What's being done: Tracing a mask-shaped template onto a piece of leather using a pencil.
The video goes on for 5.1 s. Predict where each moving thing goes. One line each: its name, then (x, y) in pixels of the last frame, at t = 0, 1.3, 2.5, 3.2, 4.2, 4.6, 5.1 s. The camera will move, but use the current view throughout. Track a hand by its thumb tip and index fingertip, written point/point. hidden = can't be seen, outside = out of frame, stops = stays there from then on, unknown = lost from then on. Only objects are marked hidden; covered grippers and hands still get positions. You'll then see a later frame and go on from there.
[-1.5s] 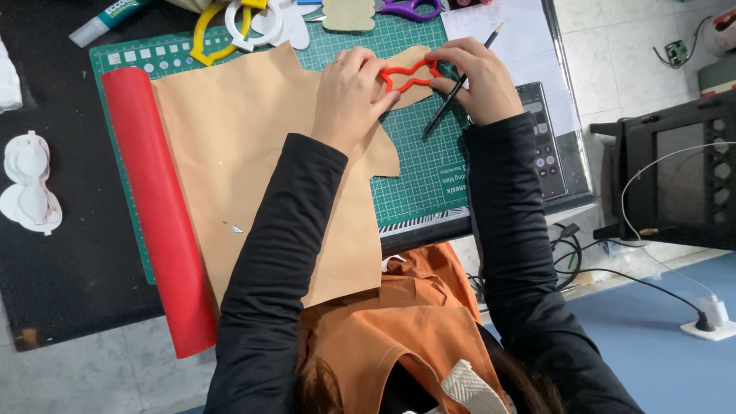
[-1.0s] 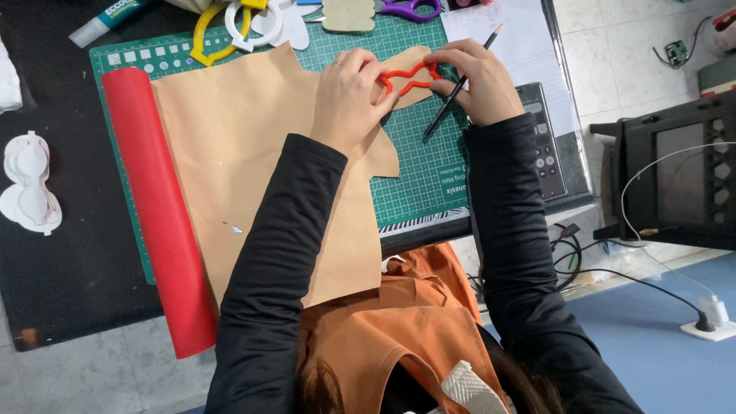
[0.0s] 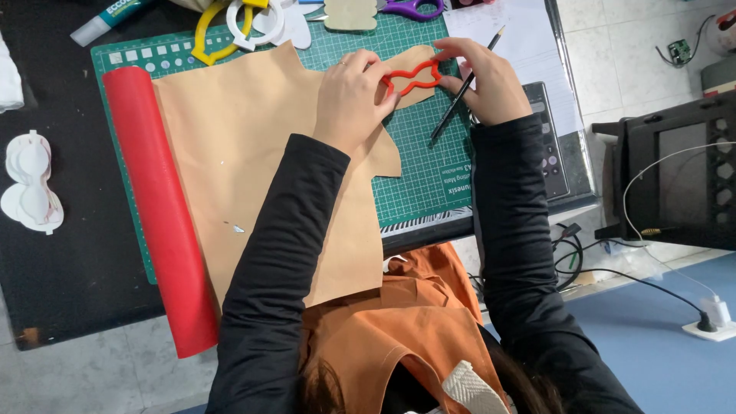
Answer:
black pencil: (467, 84) (466, 84) (469, 48) (455, 54) (487, 44) (495, 41) (486, 52)
right hand: (443, 84)/(439, 43) (438, 83)/(444, 55) (420, 60)/(437, 54) (408, 64)/(424, 60) (439, 55)/(456, 52) (450, 48)/(466, 49) (446, 55)/(460, 56)

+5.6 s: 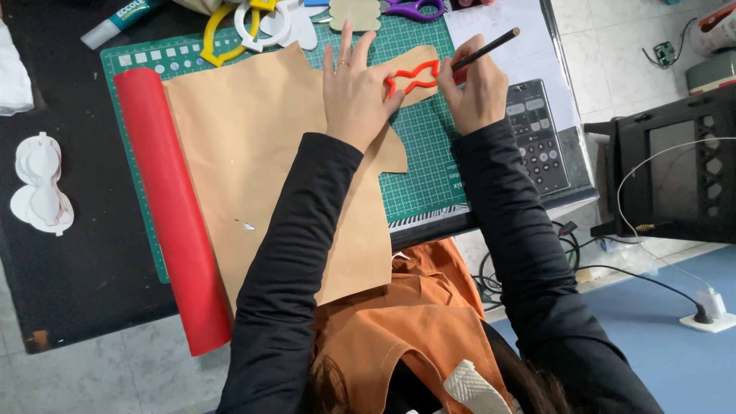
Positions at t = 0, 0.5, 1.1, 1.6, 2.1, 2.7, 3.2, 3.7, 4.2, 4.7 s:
red bow-shaped template: (413, 78) (410, 79) (405, 77) (404, 76) (409, 79) (370, 8) (364, 8) (412, 63) hidden hidden
black pencil: (480, 53) (465, 53) (448, 56) (444, 52) (444, 51) (531, 45) (529, 44) (528, 47) (527, 50) (503, 58)
left hand: (400, 88)/(391, 76) (399, 88)/(389, 79) (397, 86)/(385, 83) (397, 83)/(387, 79) (398, 81)/(387, 79) (358, 38)/(341, 16) (347, 34)/(330, 14) (396, 75)/(389, 48) outside outside
right hand: (447, 62)/(459, 61) (426, 63)/(439, 60) (410, 68)/(422, 65) (401, 70)/(416, 67) (405, 62)/(419, 59) (498, 28)/(506, 29) (496, 29)/(503, 29) (494, 30)/(502, 31) (490, 34)/(499, 35) (449, 53)/(467, 49)

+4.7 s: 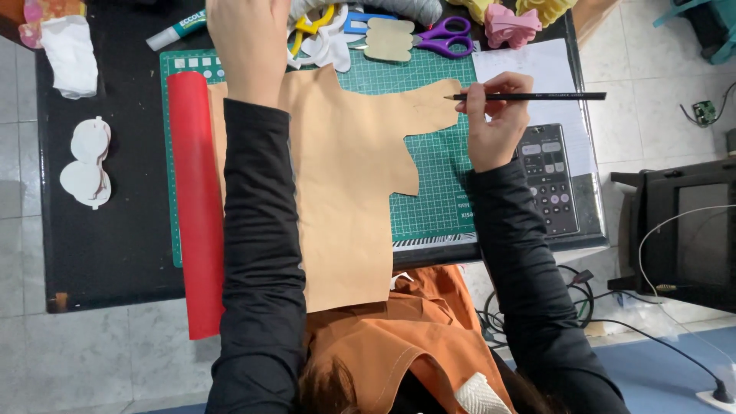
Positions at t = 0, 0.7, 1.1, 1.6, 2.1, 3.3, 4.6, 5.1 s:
red bow-shaped template: hidden (198, 40) (191, 61) (196, 45) (220, 44) stops
white double-loop template: (316, 23) (316, 23) (316, 23) (316, 23) (319, 37) outside (394, 32) (394, 32)
small yellow mask-shaped template: (314, 18) (314, 18) (314, 18) (314, 18) (314, 18) (314, 18) outside outside
left hand: outside (210, 47)/(192, 35) (190, 50)/(186, 33) (215, 52)/(206, 41) (311, 64)/(302, 56) outside (317, 37)/(312, 28) outside

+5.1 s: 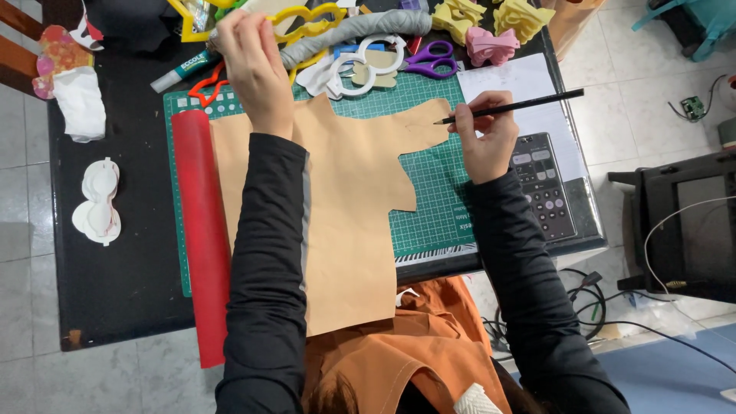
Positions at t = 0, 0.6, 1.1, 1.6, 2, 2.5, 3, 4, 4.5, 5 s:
black pencil: (509, 107) (511, 107) (491, 144) (479, 145) (492, 139) (486, 126) (468, 137) (504, 126) (467, 136) (460, 140)
small yellow mask-shaped template: (296, 23) (358, 26) (425, 96) (420, 92) (435, 81) (429, 58) (399, 81) (466, 34) (400, 82) (392, 91)
left hand: (269, 23)/(267, 15) (292, 4)/outside (396, 71)/(405, 58) (394, 70)/(395, 57) (418, 90)/(422, 76) (417, 105)/(414, 99) (371, 113)/(363, 115) (316, 88)/(319, 69) (357, 157)/(352, 129) (366, 164)/(356, 131)
right hand: (460, 108)/(475, 104) (462, 107)/(478, 102) (481, 99)/(455, 94) (451, 118)/(435, 105) (464, 107)/(450, 96) (464, 97)/(458, 88) (433, 108)/(443, 89) (493, 83)/(494, 72) (444, 104)/(460, 88) (430, 114)/(443, 96)

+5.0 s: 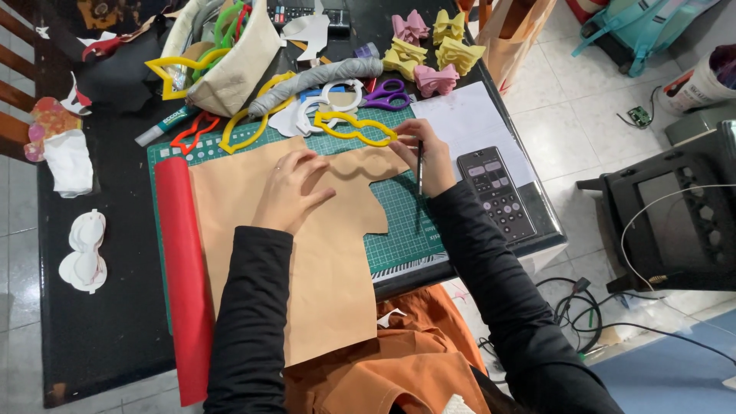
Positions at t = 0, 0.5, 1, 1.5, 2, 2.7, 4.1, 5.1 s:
black pencil: (420, 163) (417, 160) (416, 156) (417, 157) (426, 153) (398, 167) (400, 165) (401, 161)
small yellow mask-shaped template: (355, 128) (353, 125) (353, 120) (355, 118) (363, 106) (339, 163) stops
left hand: (339, 193)/(327, 165) (336, 182)/(324, 161) (328, 167)/(315, 158) (316, 164)/(302, 159) (285, 183)/(278, 174) (328, 181)/(311, 158) (338, 183)/(318, 158) (337, 183)/(319, 158)
right hand: (390, 143)/(399, 128) (387, 140)/(397, 126) (387, 135)/(396, 122) (389, 134)/(399, 121) (399, 130)/(405, 116) (368, 169)/(367, 147) (373, 161)/(371, 145) (373, 160)/(372, 144)

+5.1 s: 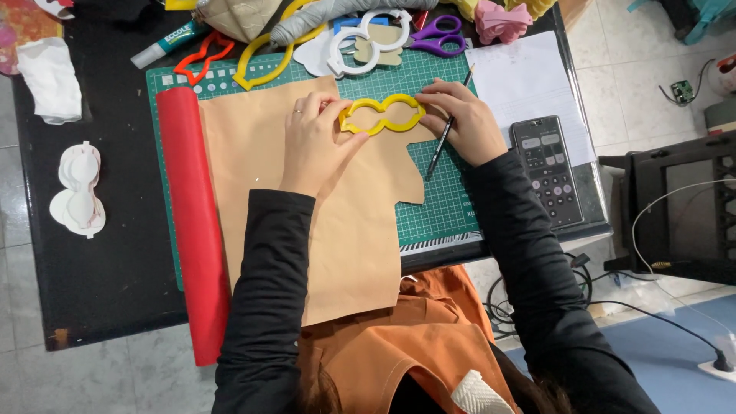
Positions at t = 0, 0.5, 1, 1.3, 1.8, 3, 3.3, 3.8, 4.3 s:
black pencil: (450, 122) (449, 122) (447, 122) (446, 122) (442, 127) (442, 147) (450, 142) (456, 134) (478, 119)
right hand: (418, 117)/(418, 96) (416, 116)/(418, 97) (417, 117)/(419, 99) (415, 118)/(416, 100) (414, 120)/(415, 103) (416, 124)/(399, 104) (422, 122)/(413, 96) (427, 108)/(430, 79) (444, 98)/(461, 61)

